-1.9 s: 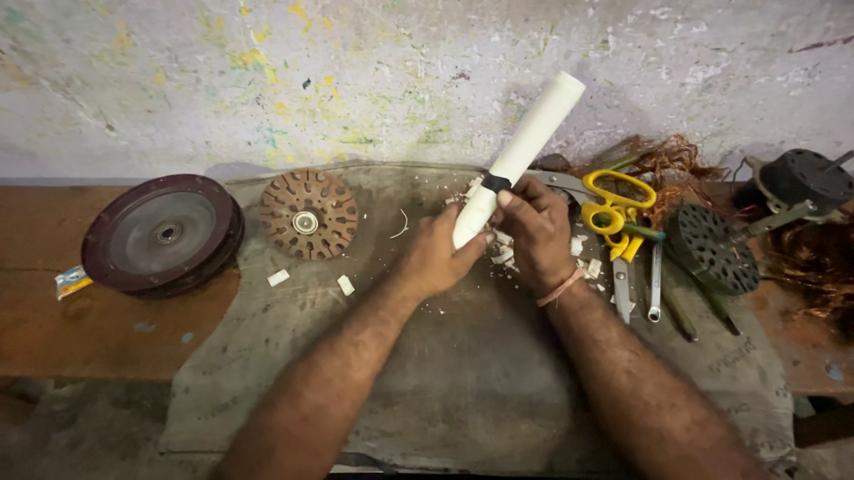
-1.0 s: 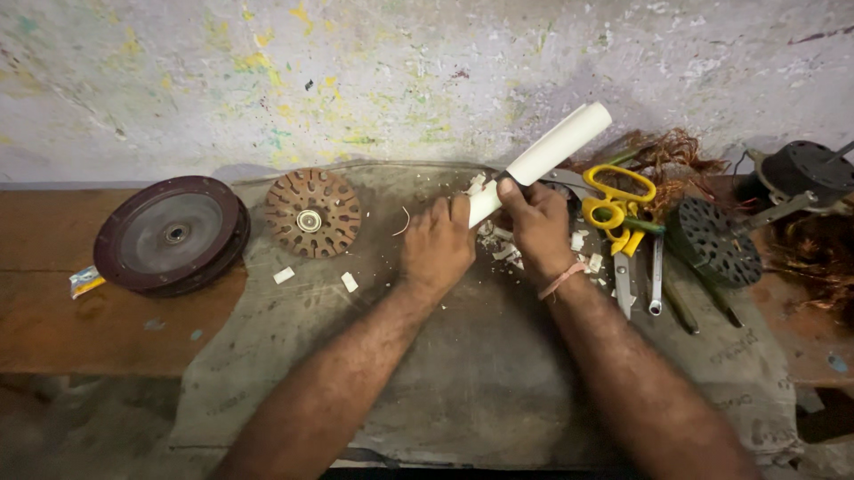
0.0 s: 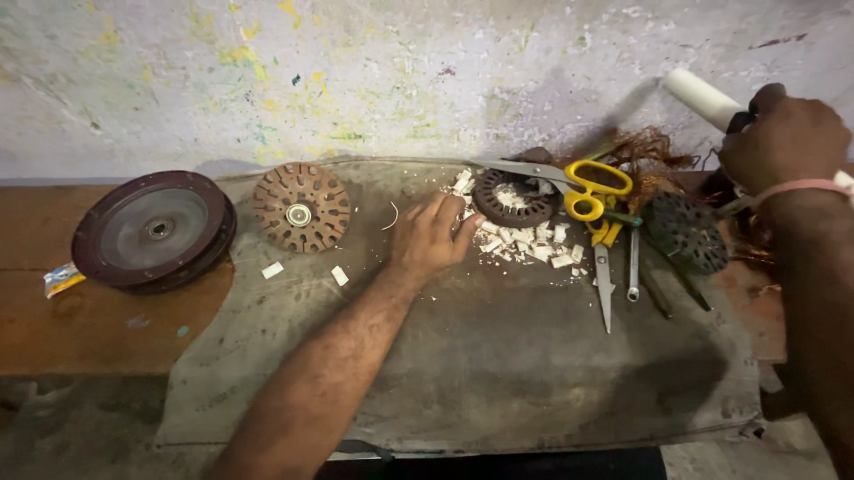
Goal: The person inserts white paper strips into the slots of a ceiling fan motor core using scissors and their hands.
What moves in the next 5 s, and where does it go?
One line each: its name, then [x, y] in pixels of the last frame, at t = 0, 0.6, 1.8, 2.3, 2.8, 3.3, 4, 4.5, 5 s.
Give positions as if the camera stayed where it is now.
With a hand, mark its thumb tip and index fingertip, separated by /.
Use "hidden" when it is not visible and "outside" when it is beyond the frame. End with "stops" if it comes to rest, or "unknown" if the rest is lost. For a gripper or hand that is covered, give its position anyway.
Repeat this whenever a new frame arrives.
white paper roll with black band: [761, 133] [731, 219] stops
rusty slotted fan motor core: [302, 209] [302, 209] [441, 220] [433, 232] stops
long white paper strip: hidden hidden hidden hidden hidden hidden [503, 287] [531, 249] [564, 91]
left hand: [478, 217]/[459, 208] [381, 165]/[364, 145] [429, 185]/[398, 178] [383, 474]/[383, 447] unknown
right hand: [740, 136]/[768, 114] [561, 273]/[565, 240] [532, 289]/[541, 273] [529, 293]/[536, 276] [528, 294]/[536, 279] [533, 292]/[542, 266] [517, 342]/[513, 285] [531, 280]/[534, 241] [668, 67]/[673, 47]

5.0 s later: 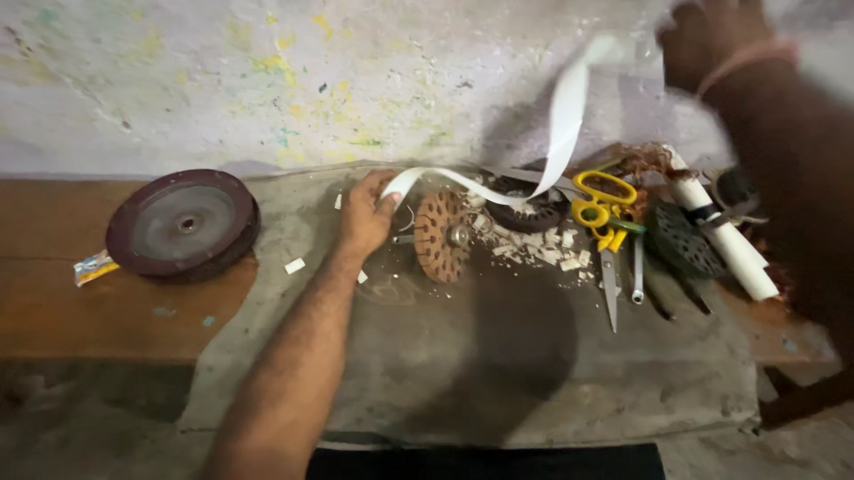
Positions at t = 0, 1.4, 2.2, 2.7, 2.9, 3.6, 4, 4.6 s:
long white paper strip: [571, 100] [658, 137] [657, 130] [574, 128] [567, 126] [555, 132] stops
large yellow-handled scissors: [574, 189] [536, 167] [510, 198] [503, 198] [500, 199] [490, 204] stops
left hand: [400, 192]/[399, 171] [472, 150]/[472, 102] [445, 129]/[446, 115] [438, 125]/[422, 124] [450, 133]/[428, 128] [442, 126]/[441, 117] stops
right hand: [668, 80]/[672, 62] [508, 224]/[534, 166] [488, 239]/[506, 187] [486, 242]/[494, 192] [487, 243]/[491, 194] [486, 254]/[484, 209] stops

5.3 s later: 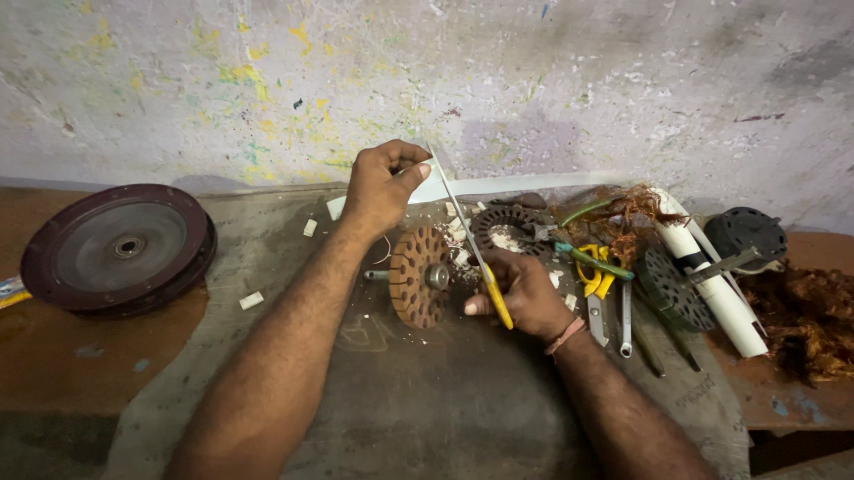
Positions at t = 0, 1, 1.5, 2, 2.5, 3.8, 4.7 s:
large yellow-handled scissors: [478, 256] [485, 249] [471, 259] [470, 259] [470, 265] [474, 266] [540, 229]
left hand: [425, 171]/[426, 163] [380, 145]/[386, 141] [399, 155]/[391, 134] [419, 167]/[417, 151] [420, 166]/[418, 152] [421, 164]/[418, 150] [433, 170]/[435, 153]
right hand: [467, 308]/[469, 261] [484, 300]/[469, 255] [480, 311]/[469, 277] [468, 313]/[466, 270] [466, 315]/[464, 277] [467, 319]/[464, 275] [511, 257]/[546, 223]

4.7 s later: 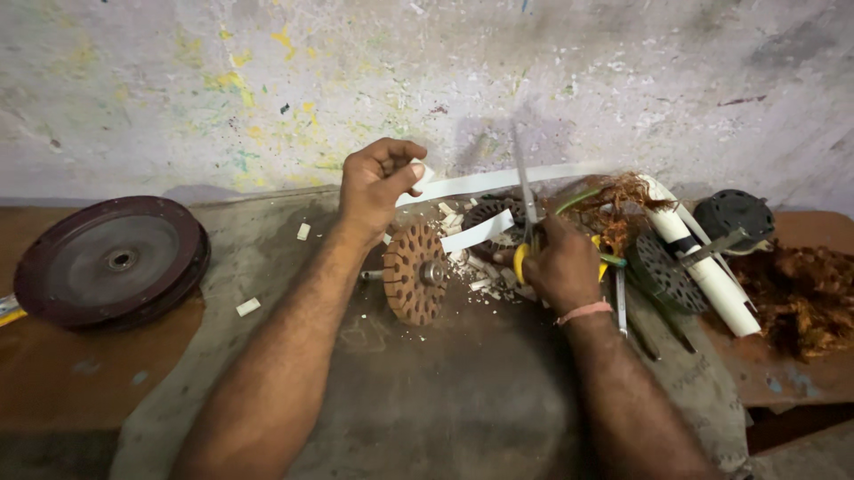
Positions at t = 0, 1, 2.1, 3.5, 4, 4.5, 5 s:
long white paper strip: [554, 171] [550, 172] [546, 175] [536, 176] stops
large yellow-handled scissors: [530, 220] [517, 238] [520, 242] [524, 255] stops
left hand: [422, 167]/[423, 150] [441, 198]/[444, 187] [443, 200]/[443, 190] [432, 205]/[442, 203] [427, 212]/[441, 204] stops
right hand: [503, 250]/[535, 215] [534, 262]/[524, 253] [540, 277]/[526, 270] [415, 275]/[426, 260] [413, 271]/[420, 266] [408, 271]/[415, 261] [406, 273]/[421, 257]

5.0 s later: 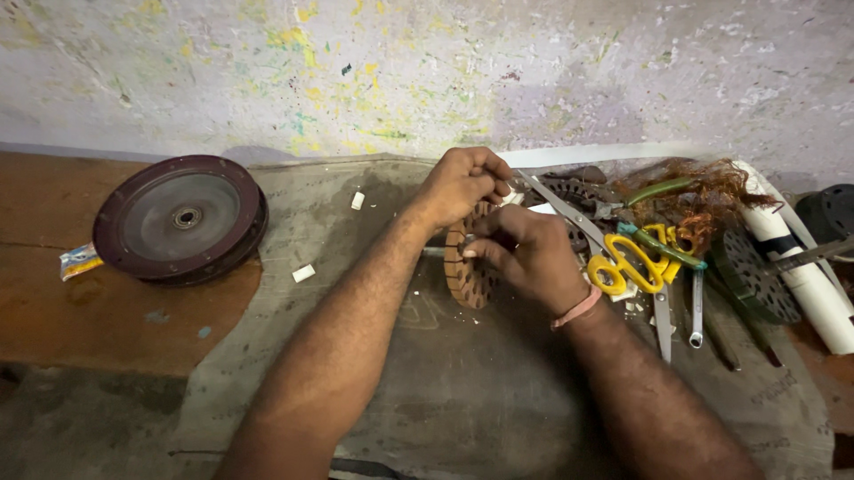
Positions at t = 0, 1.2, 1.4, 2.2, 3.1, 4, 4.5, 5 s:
long white paper strip: [621, 151] [619, 151] [621, 150] [637, 154] stops
left hand: [486, 184]/[505, 177] [483, 185]/[502, 177] [484, 185]/[503, 177] [447, 166]/[447, 173] [443, 231]/[456, 236] [445, 229]/[445, 246] stops
right hand: [466, 250]/[484, 234] [479, 250]/[487, 238] [475, 250]/[487, 241] [492, 241]/[489, 233] [485, 245]/[481, 234] [480, 248]/[478, 238] [480, 242]/[480, 239] [489, 237]/[494, 236]

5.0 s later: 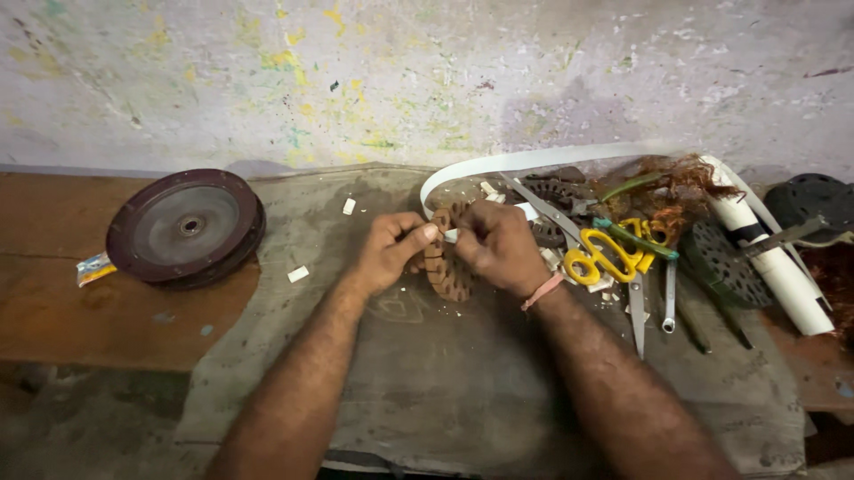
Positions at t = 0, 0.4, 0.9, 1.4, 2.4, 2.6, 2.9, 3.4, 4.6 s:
large yellow-handled scissors: [574, 232] [574, 232] [574, 232] [576, 227] [582, 198] [577, 215] [574, 216] [582, 222] [582, 222]
small white paper piece: [451, 236] [490, 211] [485, 168] [462, 184] [460, 196] [449, 170] [440, 150] [531, 315] [535, 325]
left hand: [430, 230]/[433, 242] [465, 224]/[457, 195] [483, 174]/[483, 172] [465, 176]/[468, 176] [460, 198]/[461, 193] [449, 170]/[451, 162] [445, 152]/[447, 136] [523, 303]/[526, 294] [525, 313]/[525, 314]
right hand: [468, 231]/[472, 230] [506, 200]/[505, 209] [557, 179]/[568, 176] [580, 257]/[589, 237] [577, 245]/[586, 223] [588, 243]/[591, 230] [596, 243]/[591, 237] [548, 309]/[542, 292] [543, 324]/[538, 309]

